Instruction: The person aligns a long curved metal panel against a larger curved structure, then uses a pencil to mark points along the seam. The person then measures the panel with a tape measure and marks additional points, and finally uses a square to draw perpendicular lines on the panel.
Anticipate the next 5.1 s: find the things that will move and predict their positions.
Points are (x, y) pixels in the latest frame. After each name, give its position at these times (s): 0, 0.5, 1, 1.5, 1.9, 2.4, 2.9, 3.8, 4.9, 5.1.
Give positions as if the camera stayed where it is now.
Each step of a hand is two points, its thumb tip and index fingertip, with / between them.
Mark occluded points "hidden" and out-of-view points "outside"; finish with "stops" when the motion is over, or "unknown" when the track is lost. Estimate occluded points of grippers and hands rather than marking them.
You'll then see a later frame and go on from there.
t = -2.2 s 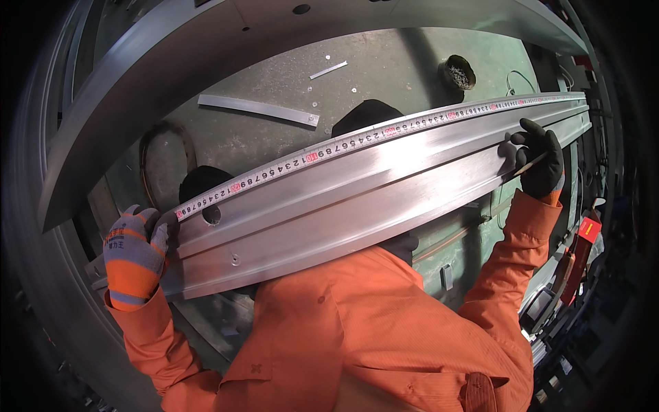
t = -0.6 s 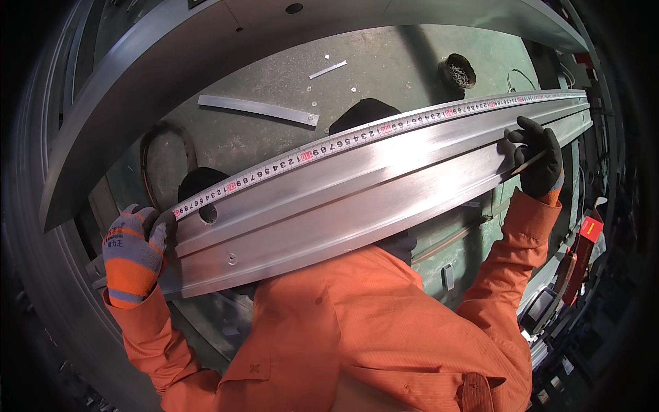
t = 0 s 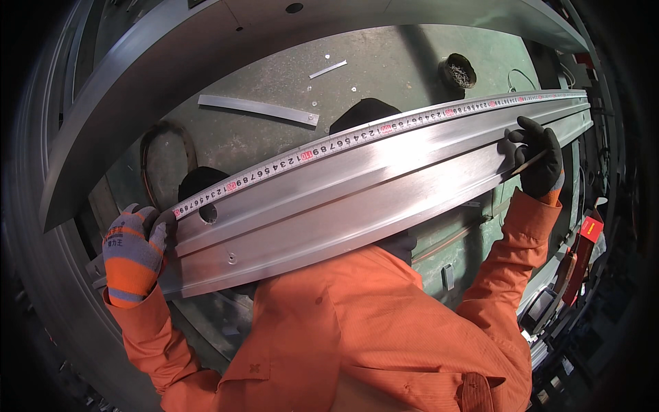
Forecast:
red tape measure with white blade: (345, 143) (426, 132) (464, 151) (457, 167) (375, 207) (365, 197) (317, 216) (317, 216) (316, 215) (336, 217)
wooden pencil: (527, 164) (523, 155) (528, 166) (518, 176) (529, 184) (537, 177) (408, 202) (401, 201) (405, 198) (466, 200)
left hand: (157, 226)/(149, 211) (126, 260)/(128, 247) (154, 267)/(159, 256) (164, 282)/(168, 273) (161, 287)/(167, 280) (177, 275)/(173, 261) (178, 272)/(178, 260) (179, 272)/(180, 260) (183, 268)/(181, 265) (177, 283)/(175, 283)
right hand: (523, 143)/(523, 119) (532, 136)/(526, 111) (522, 150)/(543, 130) (540, 153)/(528, 135) (543, 159)/(535, 142) (575, 156)/(532, 139) (388, 204)/(385, 193) (378, 204)/(381, 195) (390, 199)/(391, 192) (468, 184)/(451, 201)

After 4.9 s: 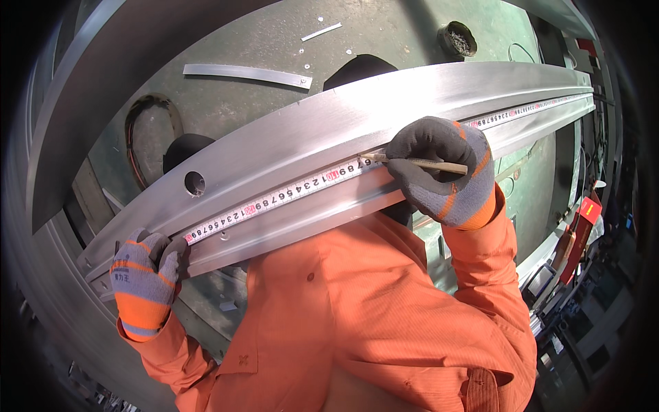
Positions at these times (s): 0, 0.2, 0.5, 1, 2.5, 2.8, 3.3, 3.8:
red tape measure with white blade: (314, 182) (337, 184) (379, 215) (448, 149) (320, 107) (320, 107) (344, 115) (387, 131)
wooden pencil: (419, 163) (484, 168) (532, 166) (528, 147) (513, 141) (512, 141) (514, 141) (518, 126)
left hand: (173, 253)/(171, 249) (168, 269)/(166, 269) (154, 311)/(154, 307) (162, 278)/(165, 264) (152, 197)/(146, 200) (152, 197)/(148, 204) unknown
right hand: (401, 163)/(403, 156) (487, 150)/(466, 168) (554, 150)/(538, 145) (546, 123)/(533, 123) (532, 111)/(506, 106) (531, 110)/(504, 105) (529, 112)/(505, 106) (545, 114)/(520, 85)

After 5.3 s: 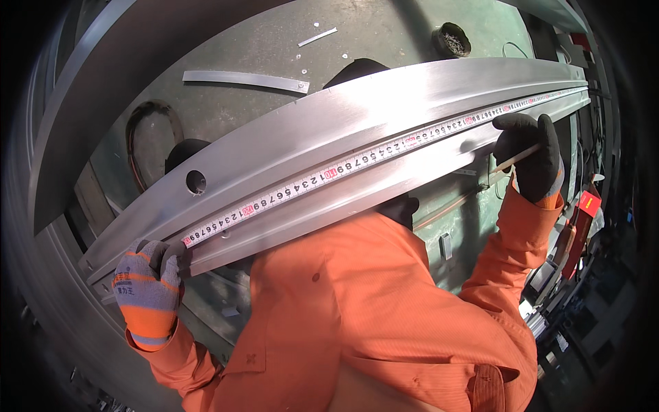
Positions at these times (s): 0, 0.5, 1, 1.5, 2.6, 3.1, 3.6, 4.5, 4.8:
red tape measure with white blade: (345, 167) (335, 167) (320, 178) (311, 184) (308, 185) (307, 185) (307, 186) (339, 261) (337, 250)
wooden pencil: (515, 159) (456, 153) (416, 168) (386, 176) (377, 174) (378, 172) (378, 171) (527, 192) (529, 183)
left hand: (170, 260)/(163, 246) (172, 250)/(165, 241) (178, 251)/(173, 250) (184, 248)/(175, 251) (183, 248)/(171, 251) (182, 249)/(170, 249) (181, 247)/(171, 252) (212, 310)/(219, 292) (208, 306)/(218, 281)
right hand: (546, 116)/(498, 119) (457, 145)/(439, 137) (401, 174)/(395, 159) (368, 179)/(366, 171) (355, 181)/(352, 168) (359, 180)/(354, 169) (360, 179)/(356, 168) (570, 168)/(531, 133) (573, 162)/(535, 114)

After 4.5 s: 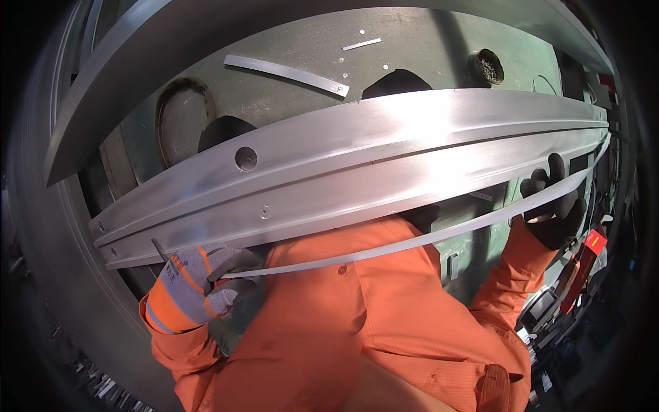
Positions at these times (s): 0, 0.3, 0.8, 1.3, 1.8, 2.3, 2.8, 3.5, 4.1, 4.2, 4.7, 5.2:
red tape measure with white blade: (396, 247) (401, 235) (231, 267) (356, 237) (515, 205) (525, 306) (516, 317) (516, 317) (516, 317) (516, 317) hidden hidden
wooden pencil: (543, 217) (545, 208) (496, 229) (447, 229) hidden hidden hidden hidden hidden hidden hidden hidden
left hand: (236, 290)/(245, 272) (232, 285)/(248, 261) (232, 276)/(238, 251) (386, 204)/(362, 122) (396, 141)/(425, 78) (384, 141)/(414, 84) (384, 136)/(421, 84) (358, 124)/(410, 81) (381, 136)/(393, 60) (376, 132)/(378, 56) (313, 105)/(323, 35) (379, 127)/(389, 60)
right hand: (583, 200)/(553, 164) (586, 194)/(559, 148) (523, 215)/(490, 228) (415, 277)/(394, 189) (514, 224)/(499, 198) (518, 311)/(521, 314) (513, 322)/(514, 321) (418, 248)/(416, 252) (424, 262)/(422, 264) (431, 260)/(429, 262) (442, 254)/(441, 258) (334, 247)/(329, 254)

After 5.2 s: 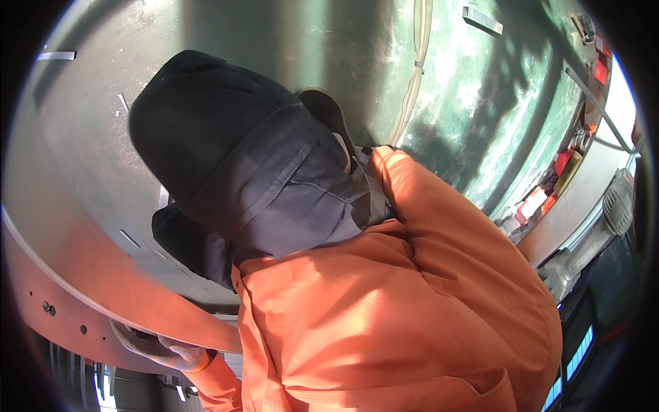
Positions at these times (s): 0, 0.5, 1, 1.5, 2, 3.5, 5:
wooden pencil: hidden hidden (91, 344) hidden hidden (92, 337) (128, 333)
short rectangular aluminum tube: hidden hidden (130, 336) (150, 312) (150, 327) (153, 323) (154, 322)
left hand: (156, 337)/(116, 321) (152, 330)/(108, 320) (131, 337)/(101, 329) (148, 328)/(133, 305) (151, 340)/(120, 301) (151, 336)/(119, 300) (150, 329)/(120, 306)

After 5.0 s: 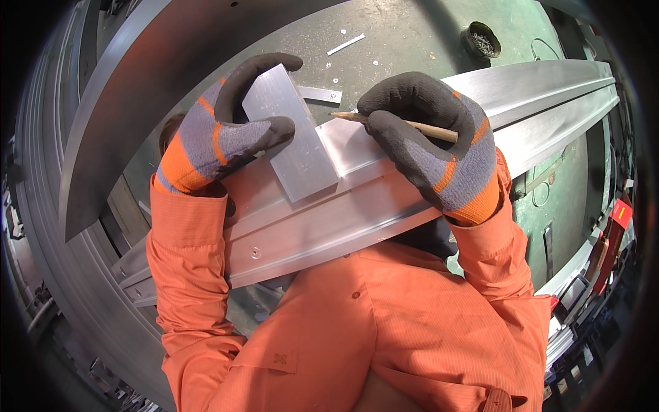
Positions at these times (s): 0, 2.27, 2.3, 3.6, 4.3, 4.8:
wooden pencil: (396, 125) (451, 96) (452, 96) (402, 131) (465, 89) (475, 81)
short rectangular aluminum tube: (290, 134) (318, 116) (317, 116) (320, 120) (321, 119) (359, 102)
left hand: (281, 127)/(297, 68) (313, 109)/(312, 49) (314, 110)/(313, 49) (308, 108)/(323, 50) (310, 111)/(319, 53) (368, 88)/(357, 36)
right hand: (375, 119)/(368, 107) (435, 94)/(433, 72) (435, 94)/(433, 72) (387, 137)/(383, 116) (446, 96)/(434, 88) (458, 78)/(449, 68)

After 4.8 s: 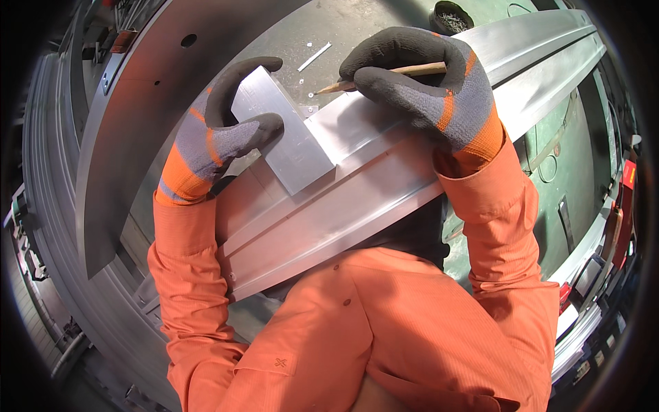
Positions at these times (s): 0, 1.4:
wooden pencil: (382, 77) (361, 105)
right hand: (357, 83)/(350, 75) (340, 117)/(335, 109)

